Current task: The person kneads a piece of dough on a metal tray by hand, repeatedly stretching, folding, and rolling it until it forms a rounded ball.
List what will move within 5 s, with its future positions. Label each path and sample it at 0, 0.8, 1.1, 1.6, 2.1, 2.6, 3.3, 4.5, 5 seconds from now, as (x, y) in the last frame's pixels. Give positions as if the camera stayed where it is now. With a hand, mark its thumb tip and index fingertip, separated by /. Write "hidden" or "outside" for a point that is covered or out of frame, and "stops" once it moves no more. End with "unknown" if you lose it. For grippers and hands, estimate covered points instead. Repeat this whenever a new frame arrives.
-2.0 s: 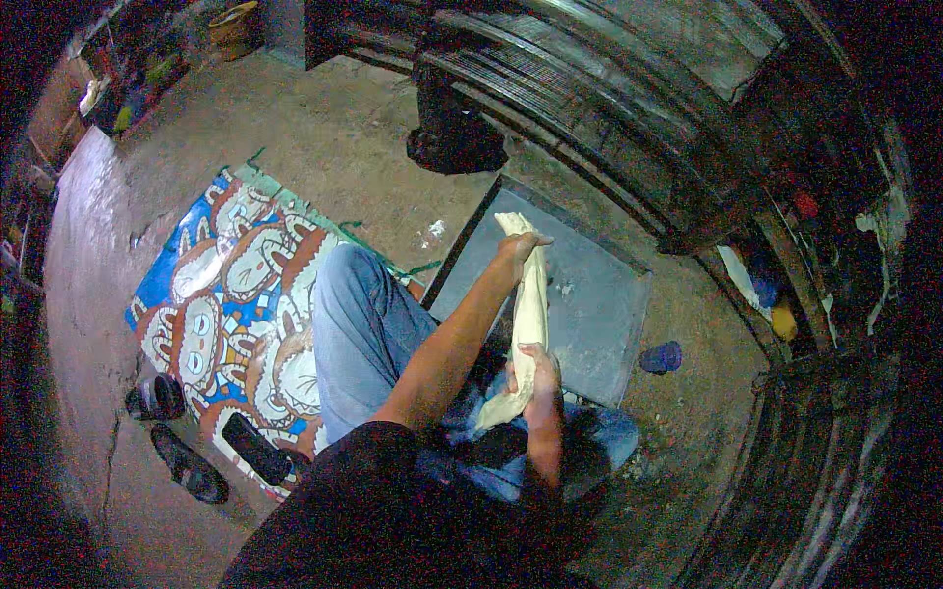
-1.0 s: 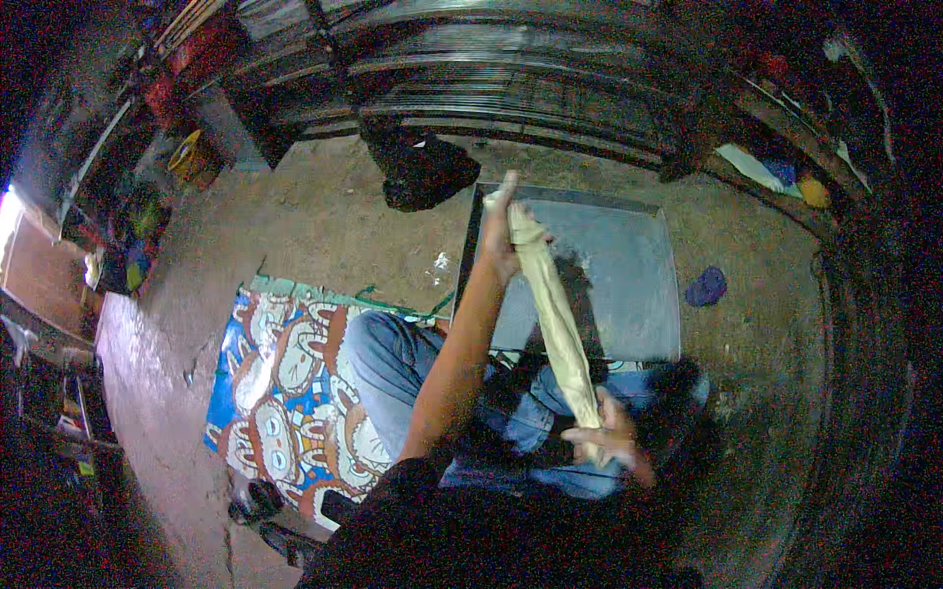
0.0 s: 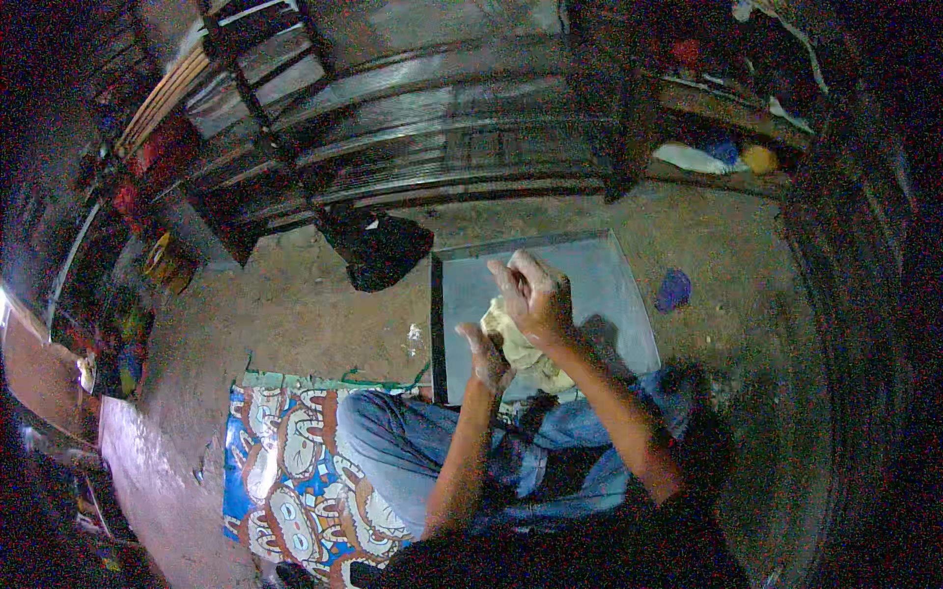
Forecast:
pale yellow dough: (525, 348) (475, 406) (500, 342) (530, 336) (527, 347) (529, 356) (534, 342) (525, 338) (517, 351)
left hand: (466, 313)/(511, 296) (425, 364)/(444, 362) (445, 307)/(472, 315) (521, 355)/(507, 324) (522, 373)/(511, 344) (496, 366)/(481, 343) (482, 347)/(468, 328) stops
right hand: (486, 281)/(508, 287) (483, 444)/(494, 400) (525, 374)/(523, 328) (551, 342)/(545, 318) (538, 360)/(540, 337) (531, 372)/(538, 352) (523, 296)/(536, 273) (518, 299)/(525, 279) (522, 368)/(525, 339)

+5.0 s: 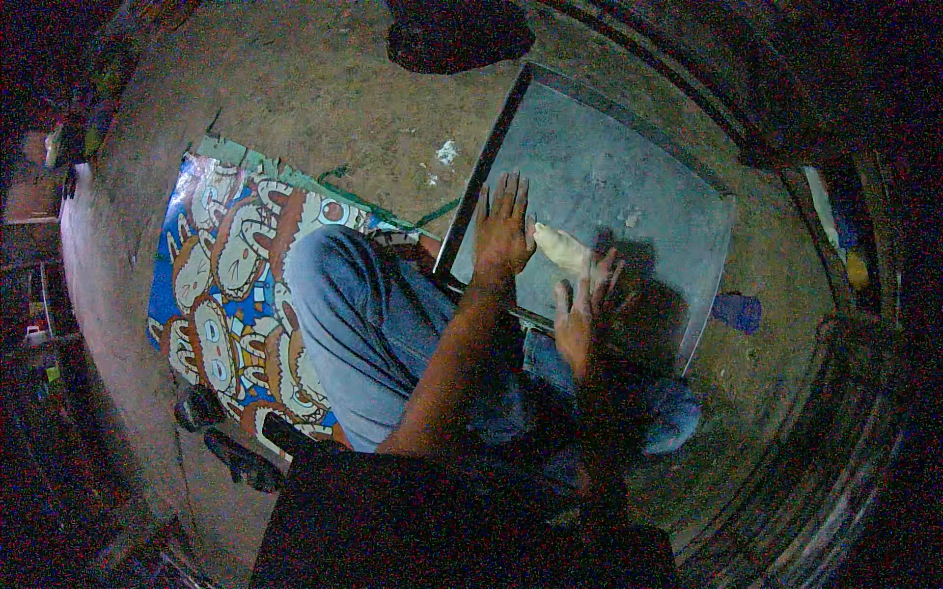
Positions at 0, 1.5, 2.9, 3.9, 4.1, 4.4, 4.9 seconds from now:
pale yellow dough: (570, 255) (576, 264) (577, 269) (596, 233) (588, 242) (588, 269) (584, 264)
left hand: (530, 217)/(521, 178) (469, 170)/(527, 165) (496, 175)/(540, 178) (606, 208)/(612, 180) (593, 226)/(605, 200) (573, 278)/(589, 242) (575, 267)/(586, 229)
right hand: (563, 280)/(589, 249) (569, 289)/(593, 255) (578, 302)/(602, 273) (608, 213)/(624, 199) (593, 238)/(612, 219) (587, 288)/(609, 264) (594, 279)/(604, 253)

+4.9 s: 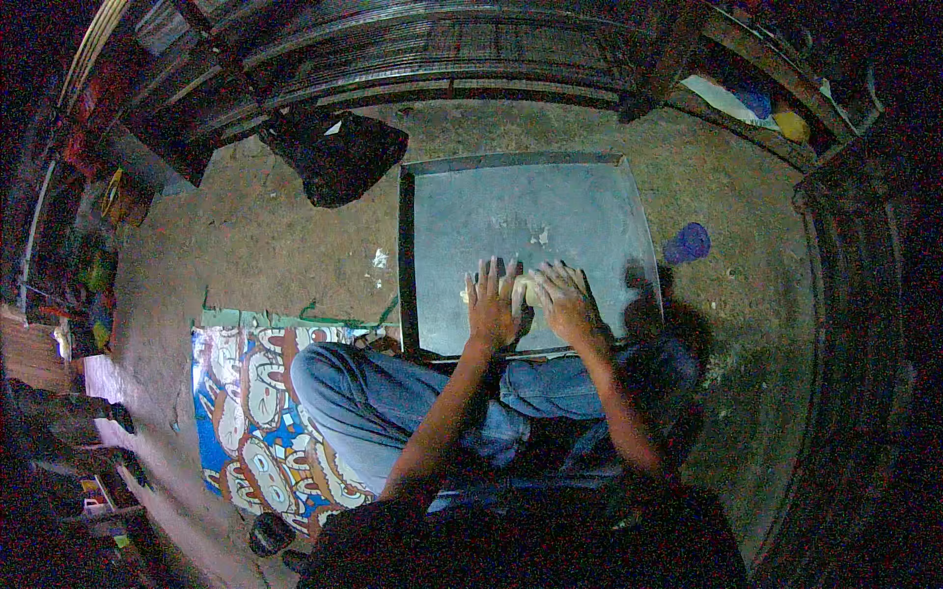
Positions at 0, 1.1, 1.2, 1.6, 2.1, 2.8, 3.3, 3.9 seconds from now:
left hand: (520, 296)/(512, 262) (518, 279)/(518, 247) (519, 296)/(518, 257) (515, 324)/(514, 292) (513, 250)/(503, 222) (513, 263)/(511, 237) (517, 330)/(516, 297) (516, 275)/(504, 243)
right hand: (538, 297)/(535, 273) (523, 276)/(527, 255) (522, 291)/(529, 265) (528, 331)/(528, 303) (516, 246)/(524, 219) (518, 263)/(522, 239) (528, 326)/(525, 302) (521, 271)/(519, 243)

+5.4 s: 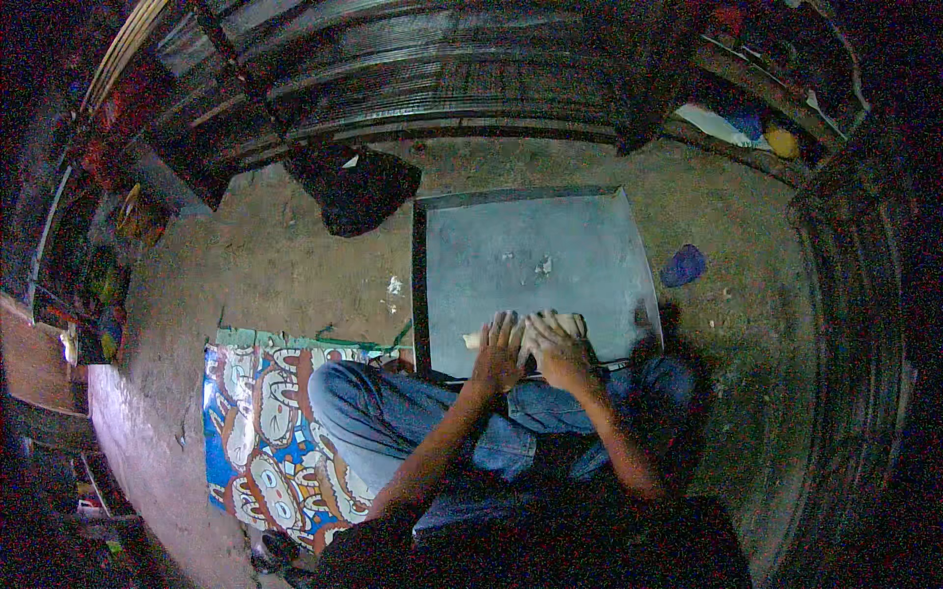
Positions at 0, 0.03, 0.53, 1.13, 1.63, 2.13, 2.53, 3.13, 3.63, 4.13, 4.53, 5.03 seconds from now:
pale yellow dough: (526, 333) (526, 330) (525, 313) (526, 317) (529, 339) (530, 338) (541, 286) (542, 321) (542, 321) (538, 311) stops
left hand: (526, 354)/(522, 319) (526, 349)/(520, 314) (516, 285)/(506, 256) (524, 312)/(520, 283) (516, 359)/(518, 325) (521, 356)/(512, 324) (547, 307)/(532, 276) (552, 351)/(543, 320) (529, 331)/(516, 323) (553, 344)/(542, 303) (558, 307)/(547, 275) (552, 306)/(536, 273)
right hand: (531, 353)/(529, 329) (532, 347)/(529, 323) (521, 282)/(526, 257) (527, 312)/(532, 289) (541, 358)/(542, 325) (547, 351)/(556, 323) (533, 294)/(536, 266) (523, 314)/(537, 305) (517, 278)/(524, 255) (543, 248)/(550, 237) (598, 271)/(597, 267) (574, 283)/(575, 276)

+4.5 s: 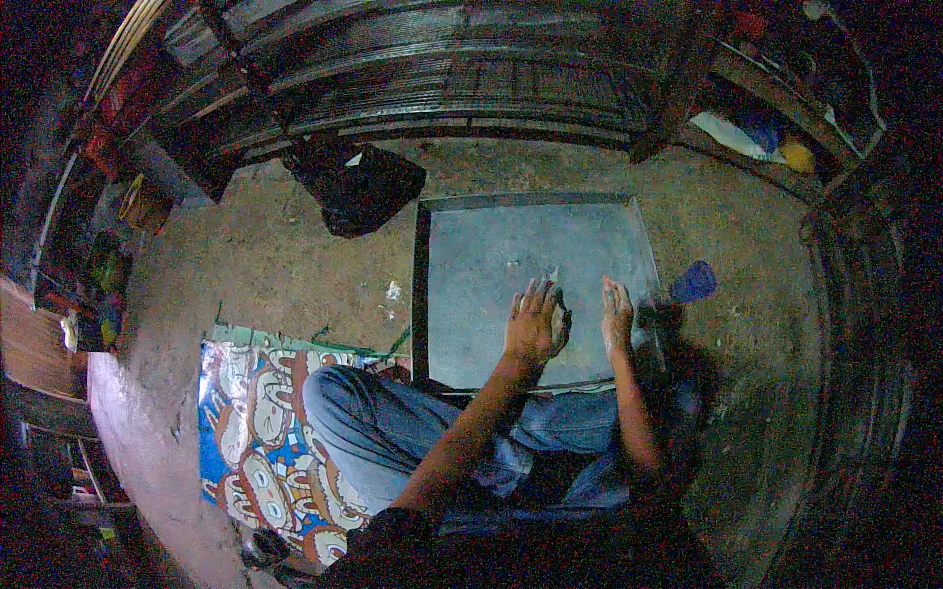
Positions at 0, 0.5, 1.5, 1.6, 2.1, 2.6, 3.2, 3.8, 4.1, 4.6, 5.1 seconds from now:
pale yellow dough: (544, 321) (546, 318) (544, 312) (543, 310) (580, 307) (539, 334) (532, 333) (527, 344) (535, 342) (539, 331) (538, 328)
left hand: (562, 318)/(553, 285) (556, 317)/(542, 282) (501, 319)/(515, 324) (498, 325)/(509, 327) (514, 333)/(517, 333) (535, 333)/(535, 321) (527, 346)/(518, 312) (513, 345)/(516, 324) (522, 349)/(521, 321) (524, 342)/(524, 317) (505, 326)/(501, 296)
right hand: (605, 283)/(604, 278) (580, 294)/(581, 287) (533, 326)/(550, 288) (535, 315)/(555, 285) (565, 313)/(602, 283) (547, 340)/(556, 299) (539, 350)/(542, 317) (547, 346)/(545, 320) (553, 360)/(548, 318) (548, 366)/(553, 302) (534, 362)/(542, 305)

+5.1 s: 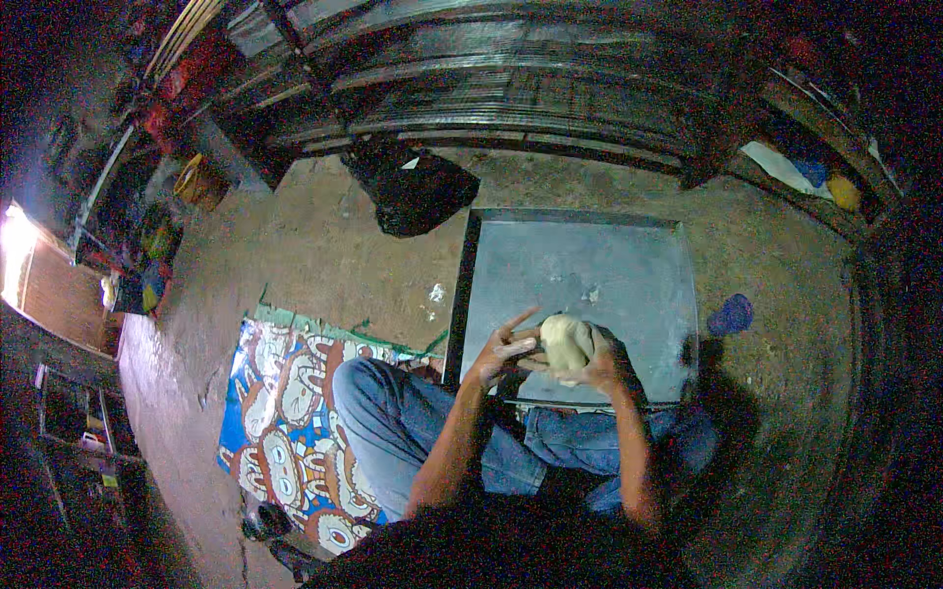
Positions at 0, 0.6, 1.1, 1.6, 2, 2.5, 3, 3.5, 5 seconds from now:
pale yellow dough: (569, 346) (534, 364) (551, 347) (544, 338) (581, 355) (593, 353) (604, 353) (600, 356) (573, 331)
left hand: (536, 340)/(536, 311) (547, 337)/(542, 335) (523, 315)/(530, 308) (520, 324)/(542, 317) (570, 382)/(564, 322) (577, 375)/(580, 330) (587, 372)/(588, 327) (588, 366)/(591, 328) (568, 305)/(557, 308)
right hand: (561, 379)/(575, 323) (520, 402)/(543, 334) (543, 377)/(564, 319) (565, 364)/(574, 312) (578, 363)/(585, 346) (582, 324)/(583, 301) (606, 315)/(612, 309) (606, 381)/(605, 330) (578, 298)/(587, 310)

